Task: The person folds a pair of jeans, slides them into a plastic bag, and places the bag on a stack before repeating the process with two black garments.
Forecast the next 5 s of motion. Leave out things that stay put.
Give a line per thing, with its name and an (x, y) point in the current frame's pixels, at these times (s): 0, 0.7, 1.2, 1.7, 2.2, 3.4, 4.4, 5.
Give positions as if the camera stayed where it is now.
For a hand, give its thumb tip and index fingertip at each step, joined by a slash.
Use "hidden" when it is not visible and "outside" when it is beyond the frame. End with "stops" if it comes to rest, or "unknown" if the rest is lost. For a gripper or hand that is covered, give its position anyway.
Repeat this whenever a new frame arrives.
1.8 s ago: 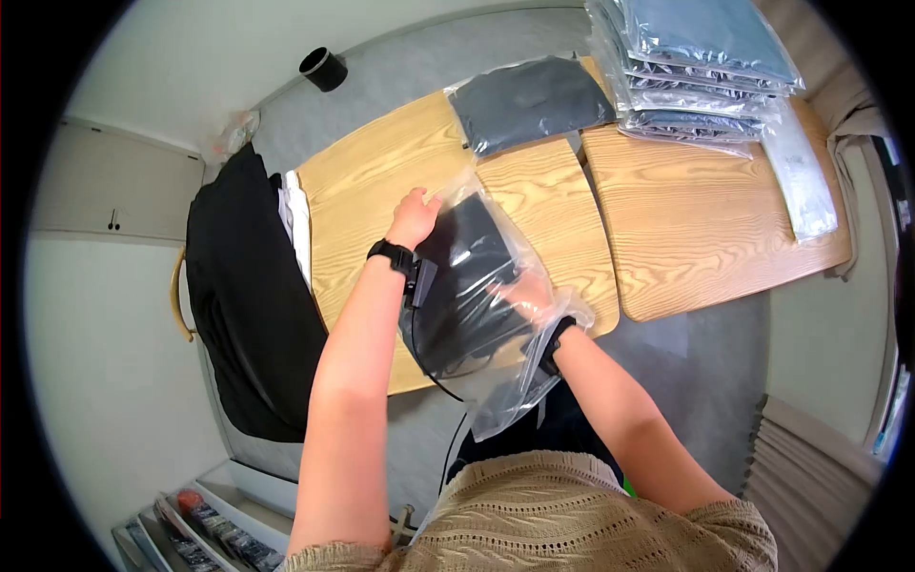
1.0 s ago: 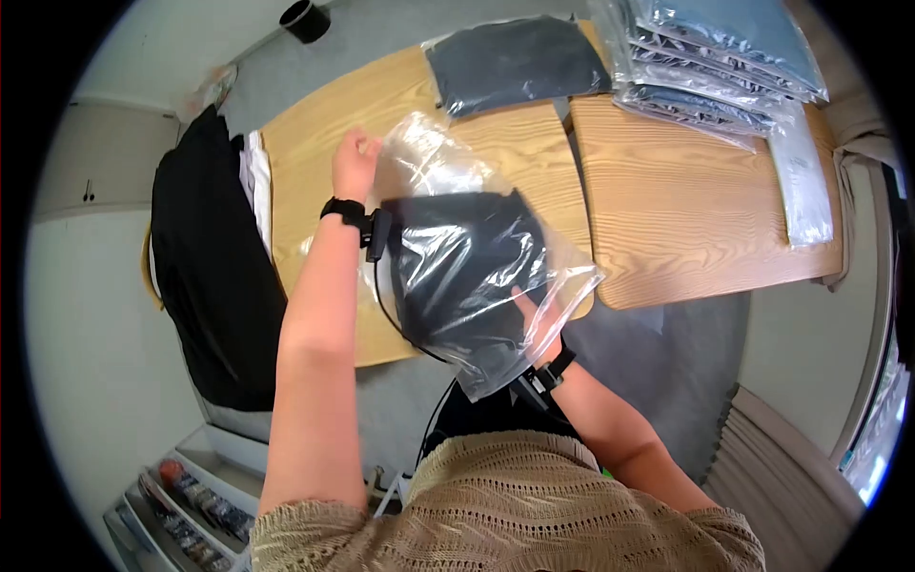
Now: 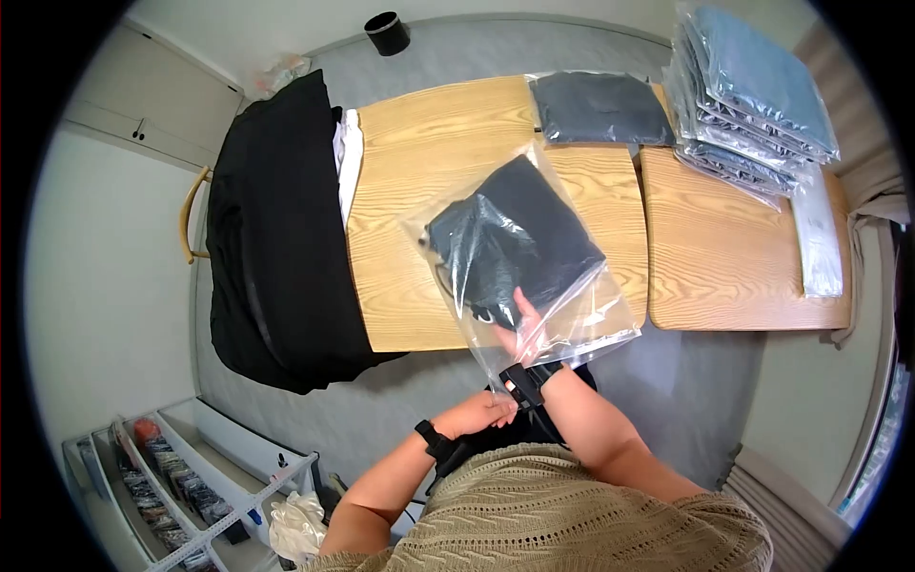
folded black garment: (512, 240) (502, 233) (497, 228) (498, 226) (498, 226) (498, 226) (504, 276) (529, 250)
clear plastic bag: (520, 265) (514, 271) (517, 273) (514, 269) (517, 272) (510, 300) (497, 222) (532, 260)
left hand: (514, 399)/(507, 417) (505, 375)/(507, 392) (500, 386)/(503, 402) (504, 392)/(508, 402) (498, 395)/(499, 404) (442, 354)/(452, 335) (327, 193)/(372, 217) (453, 286)/(471, 303)
right hand: (503, 294)/(508, 283) (503, 321)/(508, 315) (484, 226)/(474, 199) (445, 219)/(446, 186) (450, 283)/(441, 253) (602, 336)/(594, 317) (665, 161)/(639, 194) (623, 288)/(607, 309)

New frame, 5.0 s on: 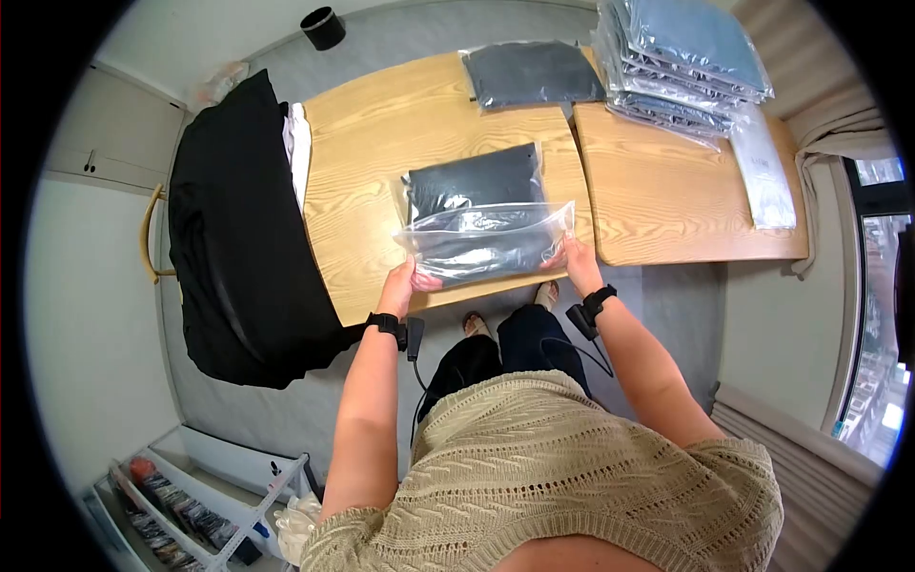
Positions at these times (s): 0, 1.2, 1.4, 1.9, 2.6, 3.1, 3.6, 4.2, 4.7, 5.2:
folded black garment: (476, 209) (478, 214) (481, 214) (478, 210) (478, 210) (478, 210) (478, 213) (484, 230) stops
clear plastic bag: (480, 217) (478, 219) (482, 220) (479, 216) (479, 216) (479, 216) (481, 218) (485, 236) (484, 228) (484, 228)
left hand: (409, 249)/(428, 264) (404, 239)/(414, 257) (403, 236)/(411, 254) (462, 231)/(464, 208) (477, 224)/(473, 188) (429, 220)/(415, 186) (403, 248)/(407, 260) (411, 263)/(420, 276) (464, 238)/(463, 207) (471, 228)/(473, 193)
right hand: (568, 228)/(556, 251) (555, 191)/(548, 207) (562, 192)/(571, 186) (484, 222)/(486, 197) unknown

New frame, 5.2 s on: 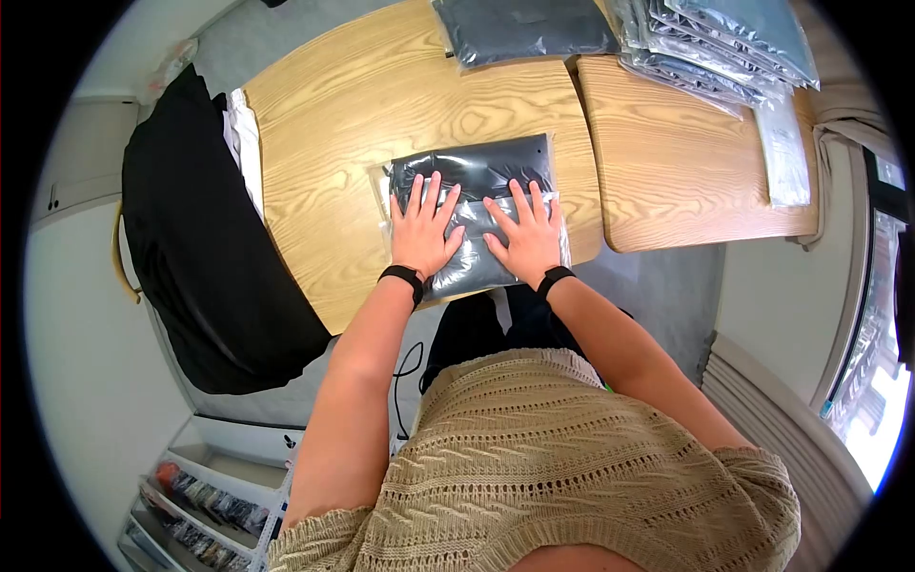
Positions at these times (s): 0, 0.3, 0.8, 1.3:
left hand: (459, 224)/(458, 183) (459, 223)/(458, 183) (476, 247)/(474, 208) (472, 246)/(472, 204)

